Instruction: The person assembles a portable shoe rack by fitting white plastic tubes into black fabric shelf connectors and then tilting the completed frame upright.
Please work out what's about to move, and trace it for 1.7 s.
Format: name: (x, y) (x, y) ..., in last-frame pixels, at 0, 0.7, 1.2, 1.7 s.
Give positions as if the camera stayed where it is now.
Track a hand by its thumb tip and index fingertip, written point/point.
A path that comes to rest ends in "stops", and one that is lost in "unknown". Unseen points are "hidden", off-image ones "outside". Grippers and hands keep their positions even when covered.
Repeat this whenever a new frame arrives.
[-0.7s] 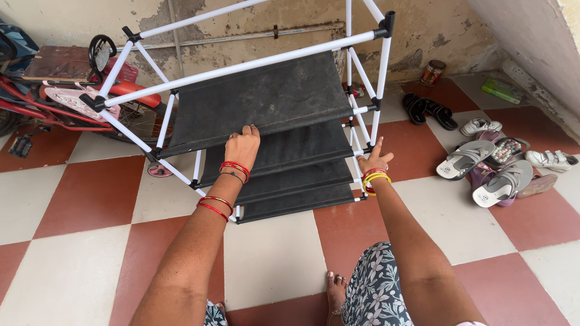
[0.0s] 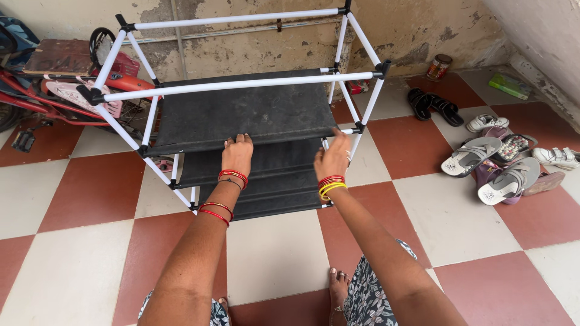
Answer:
white tube shoe rack with black fabric shelves: (249, 122) (241, 120) (244, 117) (236, 118)
left hand: (240, 151)/(244, 136) (235, 179)/(230, 138) (240, 175)/(234, 134) (255, 165)/(244, 127)
right hand: (322, 151)/(337, 132) (289, 169)/(280, 126) (291, 165)/(282, 122) (295, 143)/(294, 123)

